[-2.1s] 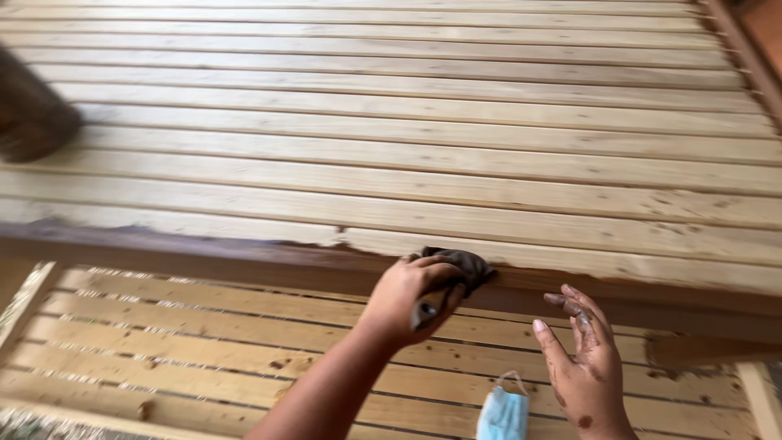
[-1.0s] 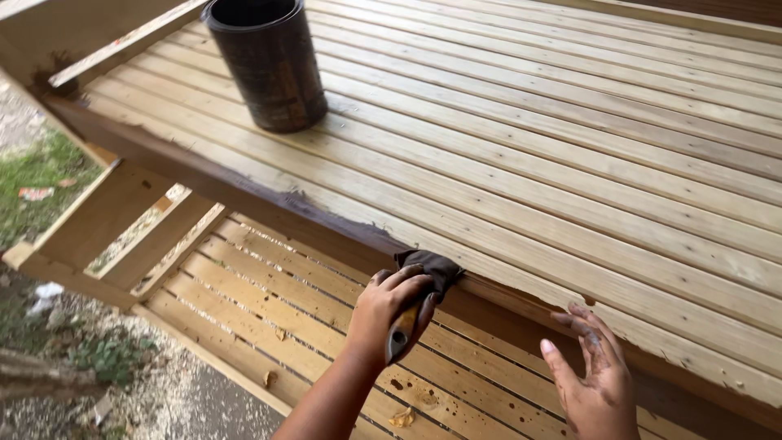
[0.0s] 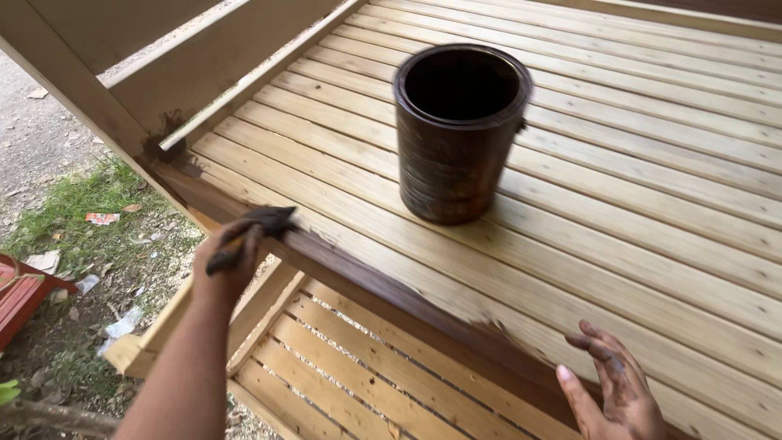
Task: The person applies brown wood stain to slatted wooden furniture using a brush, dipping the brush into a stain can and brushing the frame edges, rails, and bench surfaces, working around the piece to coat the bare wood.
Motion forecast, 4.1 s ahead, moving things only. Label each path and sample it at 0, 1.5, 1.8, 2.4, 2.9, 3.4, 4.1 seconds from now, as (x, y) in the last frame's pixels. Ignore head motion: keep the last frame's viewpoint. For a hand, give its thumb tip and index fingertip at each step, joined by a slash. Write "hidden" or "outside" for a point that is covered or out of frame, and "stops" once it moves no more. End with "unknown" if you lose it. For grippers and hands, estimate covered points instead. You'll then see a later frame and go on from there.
cloth-wrapped paintbrush: (250, 236) (331, 206) (287, 94) (467, 184) (437, 147) (376, 128) (398, 126)
open can of brown stain: (457, 134) (457, 134) (475, 152) (443, 195) (466, 164) (467, 152) (469, 132)
left hand: (262, 229)/(256, 222) (316, 178)/(320, 181) (295, 95)/(288, 88) (461, 198)/(452, 195) (455, 137)/(441, 131) (319, 114)/(342, 131) (381, 161)/(399, 130)
right hand: (565, 372)/(577, 344) (483, 248)/(525, 185) (456, 191)/(499, 154) (420, 275)/(456, 245) (435, 249)/(475, 210) (452, 202)/(508, 137) (478, 285)/(513, 227)

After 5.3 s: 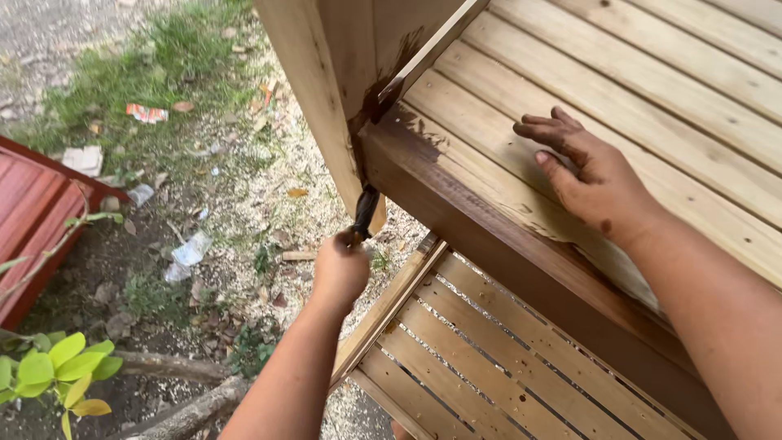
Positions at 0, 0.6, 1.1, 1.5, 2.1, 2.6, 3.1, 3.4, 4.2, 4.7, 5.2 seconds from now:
cloth-wrapped paintbrush: (362, 220) (369, 229) (383, 228) (372, 232) (372, 255) (385, 255) (384, 249) (370, 260) (385, 255) (371, 265) (382, 243)
left hand: (361, 246)/(358, 235) (365, 246)/(368, 238) (381, 243)/(380, 247) (365, 248)/(372, 242) (361, 266)/(369, 270) (392, 256)/(389, 262) (388, 252)/(390, 255) (370, 264)/(367, 275) (388, 256)/(388, 267) (363, 279)/(362, 283) (388, 254)/(385, 253)
right hand: (540, 160)/(520, 133) (501, 158)/(488, 131) (406, 294)/(437, 282) (396, 277)/(406, 299) (396, 286)/(390, 308) (400, 301)/(398, 308) (400, 300)/(397, 317) (396, 296)/(394, 295) (400, 296)/(398, 299) (398, 294)/(398, 295) (399, 295)/(400, 293)

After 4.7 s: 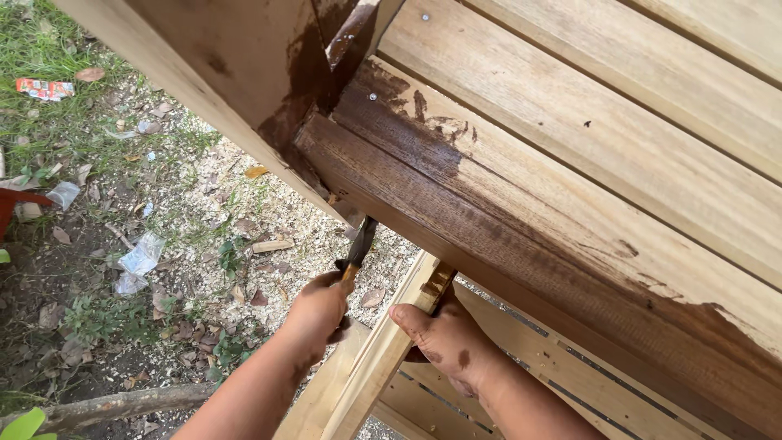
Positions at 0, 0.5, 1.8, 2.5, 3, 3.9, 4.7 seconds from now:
cloth-wrapped paintbrush: (354, 260) (365, 229) (361, 218) (366, 224) (360, 243) (332, 260) (353, 250)
left hand: (346, 280)/(346, 284) (373, 242)/(370, 241) (372, 221)/(367, 234) (373, 227)/(367, 234) (355, 255)/(360, 268) (336, 288)/(335, 263) (351, 263)/(354, 262)
right hand: (394, 308)/(394, 302) (396, 311)/(395, 300) (402, 290)/(399, 289) (399, 301)/(400, 296) (399, 299)/(400, 296) (418, 275)/(412, 279) (418, 270)/(414, 279)

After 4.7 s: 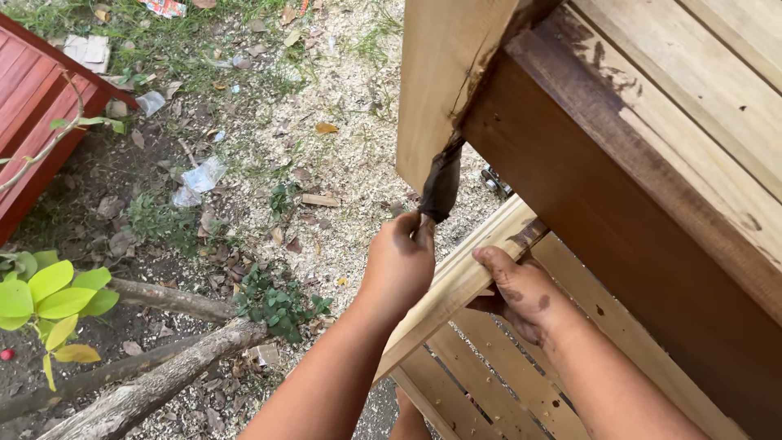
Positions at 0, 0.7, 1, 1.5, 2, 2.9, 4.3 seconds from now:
left hand: (430, 221)/(428, 222) (436, 230)/(438, 240) (429, 232)/(432, 230) (437, 219)/(436, 215) (437, 214)/(430, 212) (419, 235)/(413, 227) (419, 219)/(413, 219)
right hand: (480, 249)/(469, 259) (470, 254)/(458, 261) (471, 251)/(460, 261) (468, 252)/(461, 268) (460, 250)/(463, 248) (457, 251)/(450, 259) (454, 275)/(451, 283)

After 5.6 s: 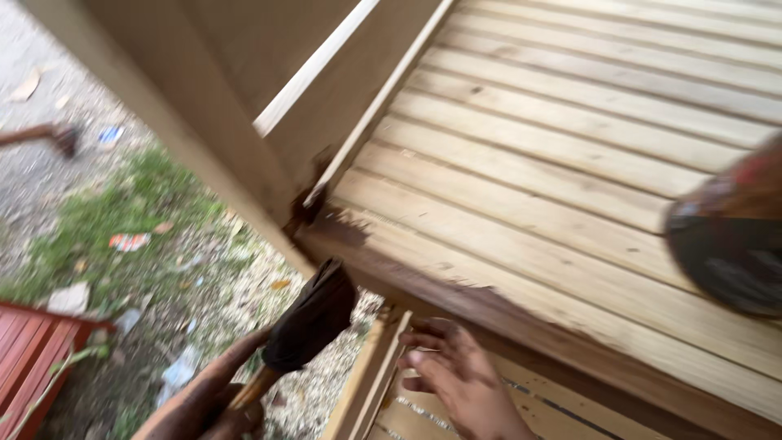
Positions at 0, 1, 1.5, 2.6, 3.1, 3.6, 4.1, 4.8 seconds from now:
cloth-wrapped paintbrush: (283, 354) outside (759, 237) (698, 140) outside (724, 227) outside (561, 147)
open can of brown stain: (733, 232) outside outside outside outside outside outside (698, 165)
left hand: (246, 413)/(249, 348) outside (728, 261)/(731, 233) (657, 126)/(662, 124) outside (706, 257)/(701, 241) outside (499, 181)/(515, 162)
right hand: (417, 351)/(439, 324) outside (769, 335)/outside outside (768, 327)/outside (730, 357)/outside outside (663, 187)/(719, 139)

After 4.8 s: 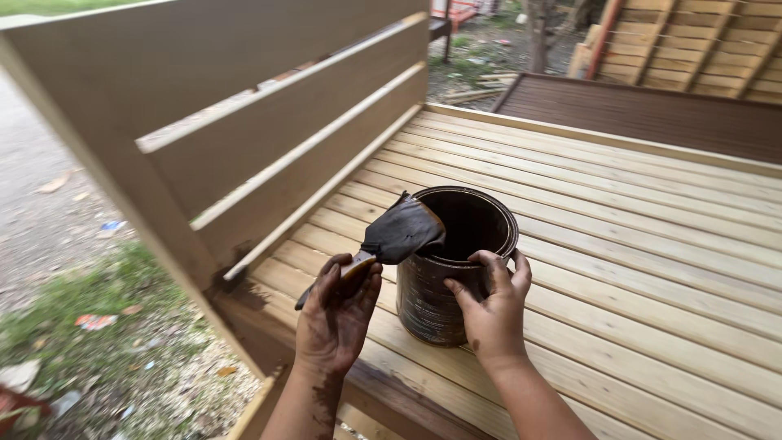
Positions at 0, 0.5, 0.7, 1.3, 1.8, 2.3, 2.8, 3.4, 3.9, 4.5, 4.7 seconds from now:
cloth-wrapped paintbrush: (373, 252) (305, 255) (321, 257) (160, 387) (135, 272) (163, 250) (145, 218) (129, 199) (103, 174) (70, 140) (114, 198)
open can of brown stain: (451, 266) (384, 248) (379, 246) (353, 229) stops
left hand: (330, 269)/(348, 259) (197, 311)/(290, 266) (301, 290)/(312, 258) (140, 412)/(158, 398) (113, 284)/(135, 279) (154, 275)/(151, 257) (147, 242)/(135, 207) (141, 238)/(115, 196) (120, 207)/(94, 171) (90, 184)/(58, 140) (121, 226)/(101, 185)
right hand: (450, 281)/(476, 253) (393, 261)/(414, 229) (396, 274)/(425, 223) (301, 316)/(298, 301) (276, 296)/(275, 279) (273, 283)/(277, 264) (288, 235)/(287, 234) (288, 287)/(292, 266) (281, 297)/(284, 275) (271, 299)/(277, 278) (273, 299)/(276, 276)

